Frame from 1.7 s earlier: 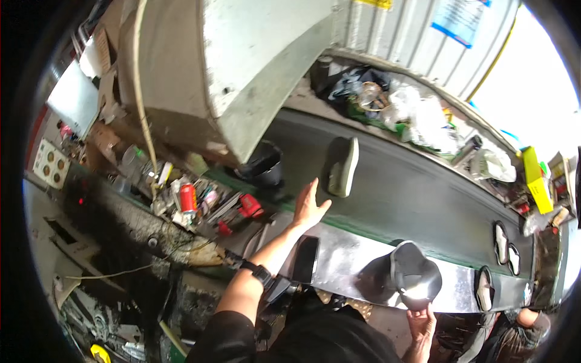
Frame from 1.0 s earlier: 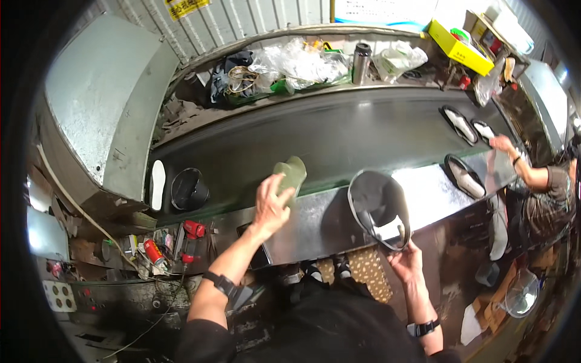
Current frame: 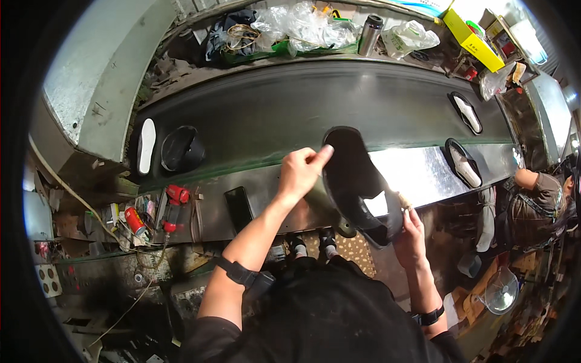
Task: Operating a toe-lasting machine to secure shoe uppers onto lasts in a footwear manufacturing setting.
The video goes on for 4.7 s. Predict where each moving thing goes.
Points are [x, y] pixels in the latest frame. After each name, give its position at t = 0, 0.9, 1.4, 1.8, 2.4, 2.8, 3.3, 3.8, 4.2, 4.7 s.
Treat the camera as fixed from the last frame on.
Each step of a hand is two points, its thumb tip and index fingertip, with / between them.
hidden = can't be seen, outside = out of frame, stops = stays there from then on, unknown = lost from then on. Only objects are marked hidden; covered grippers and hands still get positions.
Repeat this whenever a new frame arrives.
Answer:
black leather shoe upper: [360, 186] [334, 210] [330, 228] [243, 339] outside outside stops
green shoe last: [340, 216] [357, 231] [358, 255] outside outside outside stops
left hand: [331, 151]/[317, 167] [312, 180]/[301, 184] [311, 197]/[297, 198] [197, 325]/[198, 320] outside outside outside outside outside outside
right hand: [404, 215]/[398, 198] [356, 250]/[364, 224] [357, 222]/[355, 197] [253, 317]/[244, 304] outside outside outside outside/[179, 358] [190, 358]/[191, 353] [205, 275]/[196, 251]

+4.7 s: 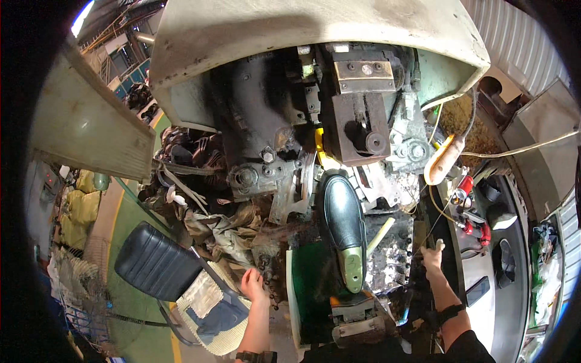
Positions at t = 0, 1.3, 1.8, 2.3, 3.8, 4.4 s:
left hand: [253, 268]/[250, 268] [361, 255]/[333, 226] [359, 256]/[330, 228] [359, 257]/[330, 228] [319, 253]/[323, 245] [316, 250]/[321, 241]
right hand: [421, 249]/[437, 241] [387, 259]/[392, 247] [384, 261]/[387, 250] [385, 260]/[389, 248] [380, 257]/[392, 235] [335, 270]/[369, 226]

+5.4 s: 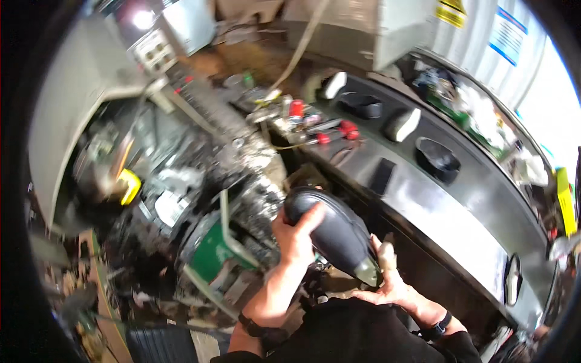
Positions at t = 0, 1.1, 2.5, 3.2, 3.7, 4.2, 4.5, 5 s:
black leather shoe upper: [330, 231] [514, 229] stops
green shoe last: [363, 268] [515, 228] stops
black leather shoe upper: [438, 159] [438, 159] [467, 218] [436, 210] [433, 213] [428, 230] [427, 222] [346, 219]
green shoe last: [404, 124] [404, 124] [440, 181] [439, 232] [431, 233] [433, 252] [433, 248] [370, 256]
left hand: [322, 207]/[313, 195] [384, 194]/[379, 191] [426, 207]/[436, 206] [438, 186]/[436, 191] [433, 186]/[423, 182] [435, 210]/[424, 200] [431, 200]/[422, 197] [338, 178]/[327, 178]
right hand: [354, 298]/[378, 245] [456, 186]/[464, 200] [466, 260]/[462, 250] [421, 256]/[428, 249] [418, 245]/[441, 236] [415, 266]/[436, 253] [431, 256]/[444, 246] [370, 217]/[365, 206]

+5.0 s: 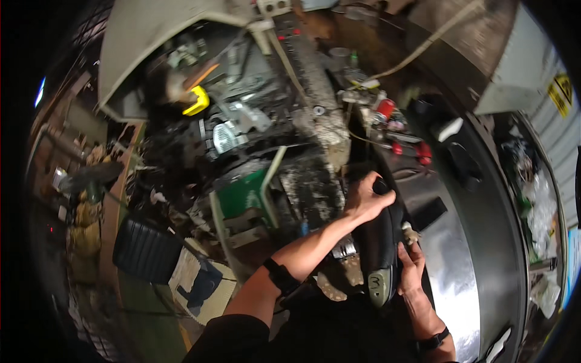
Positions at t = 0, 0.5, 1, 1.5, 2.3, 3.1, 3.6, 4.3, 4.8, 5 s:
black leather shoe upper: [380, 236] [236, 174] [240, 154] stops
green shoe last: [379, 282] [235, 218] [238, 183] [237, 187] [238, 190] [240, 187] [244, 189] [250, 190] stops
left hand: [396, 195]/[386, 189] [204, 167]/[214, 166] [219, 166]/[230, 165] [222, 168]/[230, 166] [225, 170]/[235, 167] [224, 165]/[228, 169] [226, 166]/[234, 166] [210, 237]/[207, 240] [242, 260]/[243, 258] [223, 252]/[220, 251]
right hand: [402, 247]/[403, 234] [256, 179]/[257, 174] [251, 157]/[260, 150] [252, 158]/[261, 152] [256, 159]/[266, 152] [257, 154]/[273, 146] [262, 155]/[268, 153] [354, 177]/[367, 173] [345, 181]/[358, 173] [338, 174]/[354, 162]

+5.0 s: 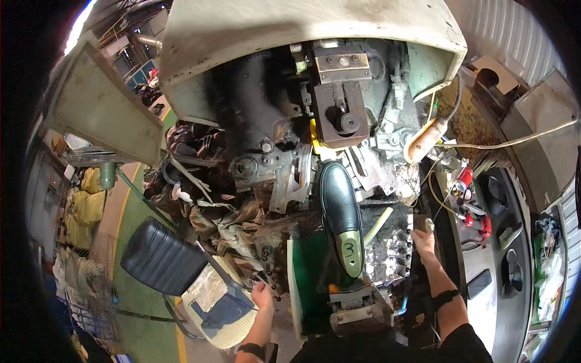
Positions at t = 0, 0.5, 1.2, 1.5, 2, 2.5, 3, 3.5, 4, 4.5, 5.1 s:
left hand: [269, 287]/[264, 283] [260, 265]/[252, 261] [262, 254]/[252, 248] [253, 256]/[245, 251] [322, 218]/[336, 211] [335, 227]/[316, 208] [359, 239]/[323, 213] stops
right hand: [412, 232]/[425, 221] [406, 229]/[417, 218] [402, 230]/[410, 219] [421, 229]/[432, 219] [366, 215]/[348, 214] [374, 241]/[375, 224] [378, 254]/[381, 242] [377, 253]/[379, 241] [377, 251]/[379, 243] stops

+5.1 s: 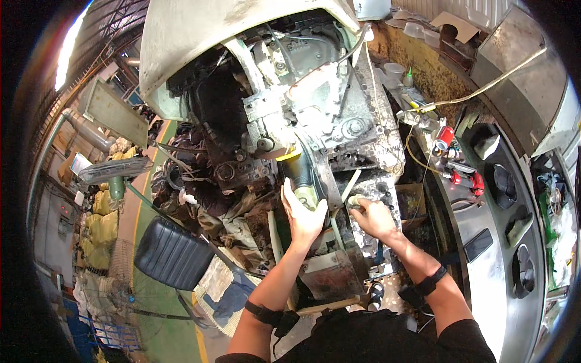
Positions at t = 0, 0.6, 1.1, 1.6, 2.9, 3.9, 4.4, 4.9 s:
black leather shoe upper: [300, 169] [300, 169] [306, 172] [291, 236] [514, 356] hidden hidden hidden
green shoe last: [306, 196] [306, 196] [309, 200] [304, 281] [513, 353] hidden hidden hidden
black leather shoe upper: [523, 270] [523, 270] [523, 270] [523, 270] [523, 270] [506, 338] [503, 343] [524, 329]
green shoe last: [519, 230] [519, 230] [519, 230] [519, 230] [519, 230] [531, 265] [528, 278] [525, 309]
left hand: [322, 202]/[286, 180] [323, 189]/[292, 176] [295, 201]/[296, 196] [294, 208]/[291, 189] [470, 279]/[468, 275] [512, 272]/[514, 252] [505, 268]/[518, 266] [479, 333]/[476, 333]
right hand: [354, 211]/[355, 204] [349, 204]/[361, 179] [313, 218]/[334, 176] [329, 290]/[348, 240] outside/[512, 362] outside/[476, 356] outside/[469, 357] [487, 356]/[489, 354]

